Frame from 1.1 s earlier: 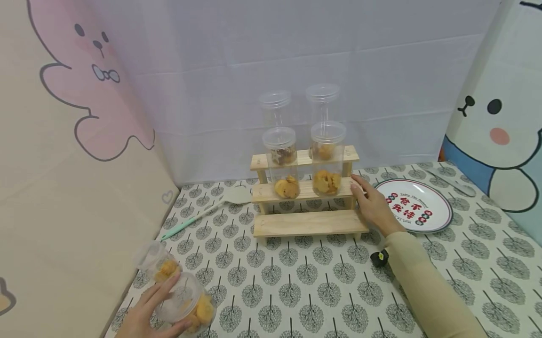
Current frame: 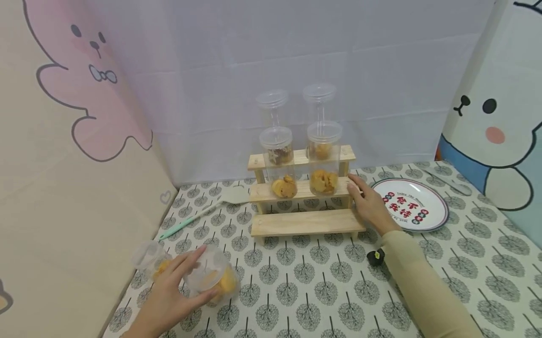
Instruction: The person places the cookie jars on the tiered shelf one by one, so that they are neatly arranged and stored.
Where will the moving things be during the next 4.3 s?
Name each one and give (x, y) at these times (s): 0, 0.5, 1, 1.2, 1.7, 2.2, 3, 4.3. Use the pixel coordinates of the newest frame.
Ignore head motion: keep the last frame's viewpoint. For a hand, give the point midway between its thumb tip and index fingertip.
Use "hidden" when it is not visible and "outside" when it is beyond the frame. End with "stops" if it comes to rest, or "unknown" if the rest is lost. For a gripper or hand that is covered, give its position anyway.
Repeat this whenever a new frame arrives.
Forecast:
large clear cookie jar: (214, 276) (245, 242) (285, 217) (300, 212) (323, 208) (330, 208) stops
left hand: (211, 269) (244, 237) (288, 212) (303, 205) (326, 197) (334, 198) (337, 199) (327, 200)

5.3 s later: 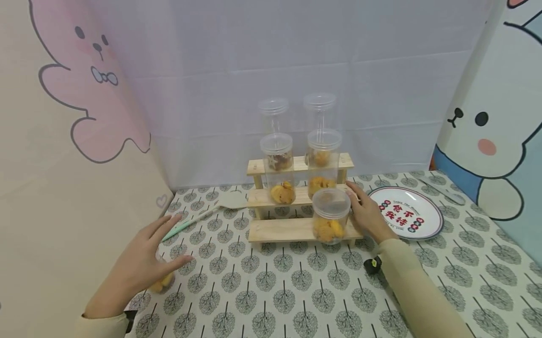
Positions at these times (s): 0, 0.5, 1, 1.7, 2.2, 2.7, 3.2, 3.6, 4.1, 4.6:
small clear cookie jar: (158, 278) (158, 278) (158, 278) (152, 268) (159, 260) (200, 234) (244, 218) (270, 215) (283, 216) hidden
left hand: (185, 236) (155, 252) (152, 261) (151, 259) (159, 251) (201, 226) (245, 211) (273, 208) (285, 209) unknown

